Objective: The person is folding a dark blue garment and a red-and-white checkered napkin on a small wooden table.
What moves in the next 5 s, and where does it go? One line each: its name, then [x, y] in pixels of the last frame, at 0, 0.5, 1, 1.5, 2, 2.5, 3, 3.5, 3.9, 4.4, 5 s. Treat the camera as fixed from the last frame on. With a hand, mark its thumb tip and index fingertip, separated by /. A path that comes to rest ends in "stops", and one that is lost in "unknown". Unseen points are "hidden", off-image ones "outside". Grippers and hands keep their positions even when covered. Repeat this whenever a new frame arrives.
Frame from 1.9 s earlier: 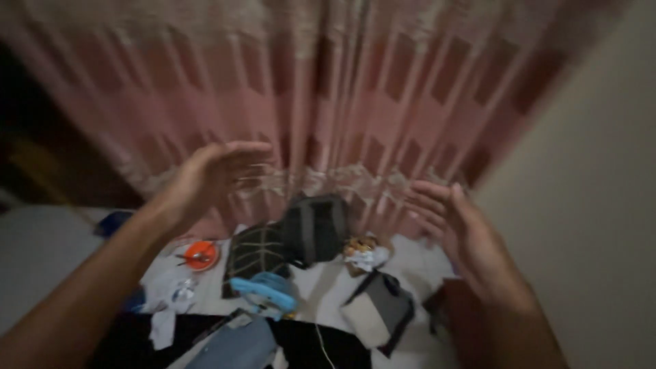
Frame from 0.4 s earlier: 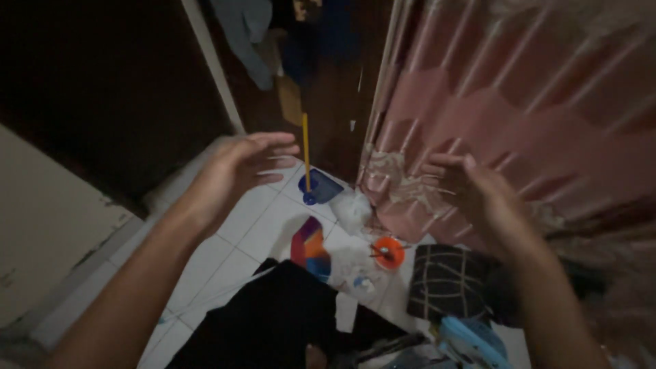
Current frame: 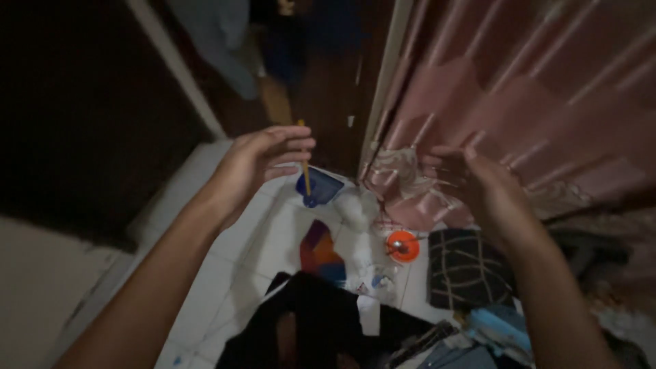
red-and-white checkered napkin: hidden hidden [393, 216] [393, 216] [407, 224] [409, 208] [407, 204] [395, 201] [399, 199] [400, 199] [395, 203]
left hand: [279, 127]/[306, 129] [358, 115]/[375, 122] [377, 165]/[386, 172] [394, 226]/[394, 225] [399, 233]/[402, 232] [403, 213]/[407, 211] [403, 194]/[414, 196] [400, 191]/[409, 194] [400, 192]/[410, 187] [401, 191]/[404, 189] [386, 194]/[395, 202]
right hand: [471, 148]/[434, 154] [482, 168]/[458, 173] [441, 206]/[431, 208] [426, 233]/[420, 234] [428, 237]/[424, 237] [427, 232]/[421, 235] [420, 215]/[419, 219] [415, 211]/[420, 210] [418, 216]/[423, 210] [420, 215]/[421, 212] [415, 213]/[415, 212]

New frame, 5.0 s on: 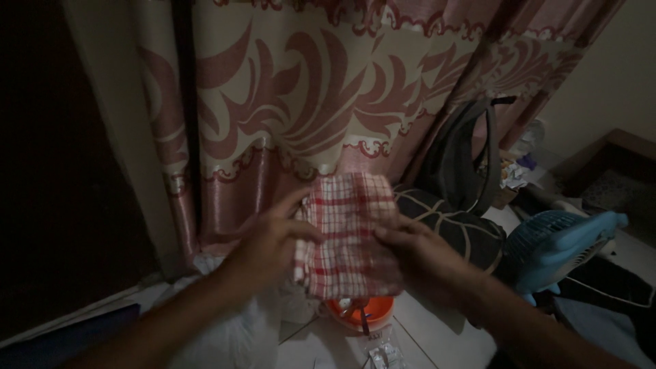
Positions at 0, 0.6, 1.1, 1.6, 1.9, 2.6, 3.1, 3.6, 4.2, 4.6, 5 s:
red-and-white checkered napkin: [346, 236] [337, 325] [328, 287] [319, 275] [323, 267] [318, 256] [333, 243] [343, 198] [337, 197] [352, 187] [416, 125]
left hand: [292, 244]/[320, 242] [338, 292]/[332, 275] [316, 256]/[316, 255] [305, 237]/[314, 232] [323, 227]/[323, 236] [315, 205]/[299, 218] [323, 198]/[313, 214] [315, 169]/[310, 171] [293, 128]/[310, 161] [299, 146]/[311, 149] [350, 96]/[352, 108]
right hand: [376, 227]/[366, 229] [346, 294]/[337, 296] [352, 246]/[356, 237] [350, 245]/[344, 246] [354, 229]/[344, 245] [365, 203]/[346, 223] [383, 198]/[366, 203] [360, 195]/[347, 193] [370, 184]/[352, 186] [389, 166]/[360, 174] [436, 128]/[403, 134]

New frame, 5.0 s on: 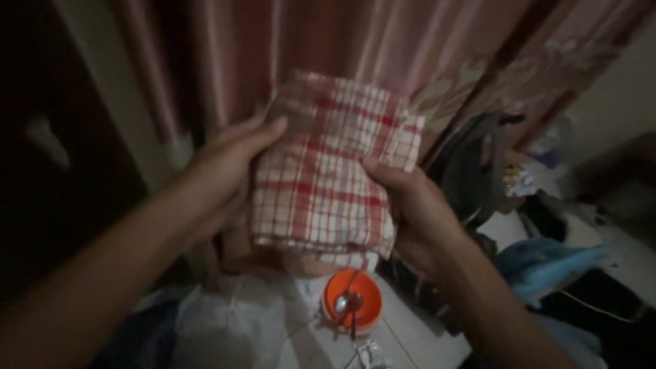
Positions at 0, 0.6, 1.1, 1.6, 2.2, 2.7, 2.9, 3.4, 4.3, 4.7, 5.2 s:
red-and-white checkered napkin: [333, 166] hidden hidden hidden hidden hidden hidden hidden hidden outside outside
left hand: [287, 126]/[300, 128] outside unknown
right hand: [369, 160]/[351, 155] outside unknown

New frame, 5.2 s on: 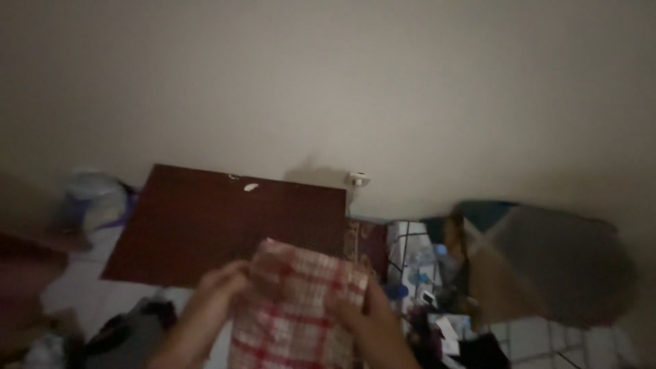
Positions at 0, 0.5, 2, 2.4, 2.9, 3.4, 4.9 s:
red-and-white checkered napkin: [297, 310] [328, 247] [329, 243] [323, 238] stops
clear plastic water bottle: [421, 271] [421, 271] [450, 208] [407, 193] [405, 208] [387, 194] [248, 186]
light blue bottle cap: [441, 250] [441, 250] [470, 193] [435, 182] [425, 199] [414, 207] [257, 195]
left hand: [243, 272]/[260, 276] [322, 216]/[323, 218] [315, 223]/[308, 206] [312, 207]/[303, 198] [311, 188]/[306, 181] [347, 212]/[334, 174] [256, 208]/[238, 167]
right hand: [334, 296]/[340, 273] [353, 229]/[356, 219] [461, 193]/[471, 188] [427, 183]/[433, 176] [412, 198]/[422, 188] [405, 202]/[413, 188] [259, 165]/[269, 157]

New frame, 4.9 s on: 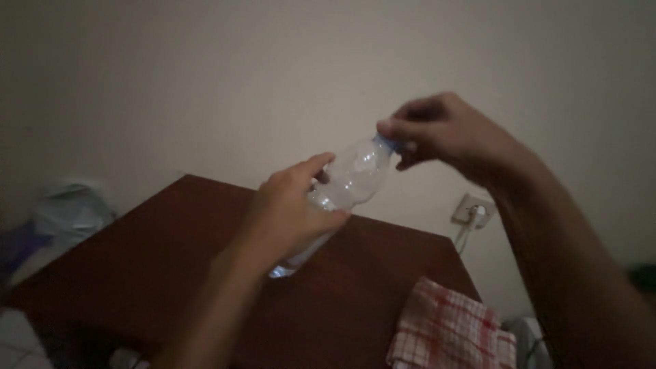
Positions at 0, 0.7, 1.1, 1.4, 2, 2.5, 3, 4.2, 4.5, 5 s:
clear plastic water bottle: [330, 203] [245, 223] [219, 242] [175, 254] [149, 258] [134, 258] [135, 257] [237, 233] [249, 237] [256, 232]
light blue bottle cap: [392, 139] [338, 142] [348, 138] [346, 142] [337, 145] [330, 146] [330, 148] [335, 144] [319, 160] [329, 170]
left hand: [351, 218]/[332, 154] [268, 207]/[273, 184] [244, 209]/[258, 213] [218, 237]/[208, 219] [189, 256]/[177, 239] [165, 261]/[145, 242] [169, 262]/[143, 234] [265, 227]/[267, 206] [274, 242]/[280, 213] [278, 244]/[286, 204]
right hand: [381, 124]/[385, 136] [342, 157]/[328, 135] [354, 150]/[344, 125] [352, 148]/[344, 131] [343, 149]/[334, 135] [337, 149]/[327, 136] [338, 152]/[327, 141] [340, 153]/[335, 139] [327, 165]/[320, 151] [323, 166]/[332, 175]

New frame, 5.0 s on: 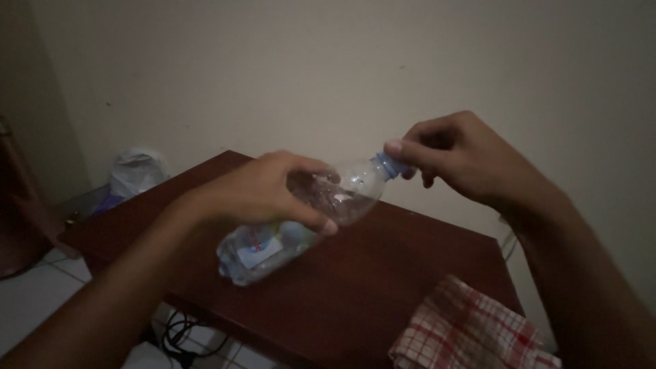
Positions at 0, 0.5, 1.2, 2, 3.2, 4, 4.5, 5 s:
red-and-white checkered napkin: [466, 330] [466, 330] [466, 330] [466, 330] outside [469, 330] [462, 295] [366, 226]
clear plastic water bottle: [305, 217] [316, 192] [336, 197] [404, 184] outside hidden hidden hidden
light blue bottle cap: [395, 159] [391, 144] [441, 140] hidden [501, 352] outside hidden hidden
left hand: [329, 233]/[337, 190] [341, 218]/[335, 150] [338, 210]/[333, 150] [376, 180]/[371, 128] [441, 348]/[410, 318] [486, 250]/[478, 244] [429, 251]/[433, 227] [340, 199]/[348, 193]
right hand: [386, 154]/[392, 165] [395, 122]/[403, 172] [398, 126]/[399, 157] [430, 128]/[425, 130] [492, 366]/[501, 349] [507, 274]/[504, 246] [514, 251]/[499, 238] [400, 211]/[400, 205]

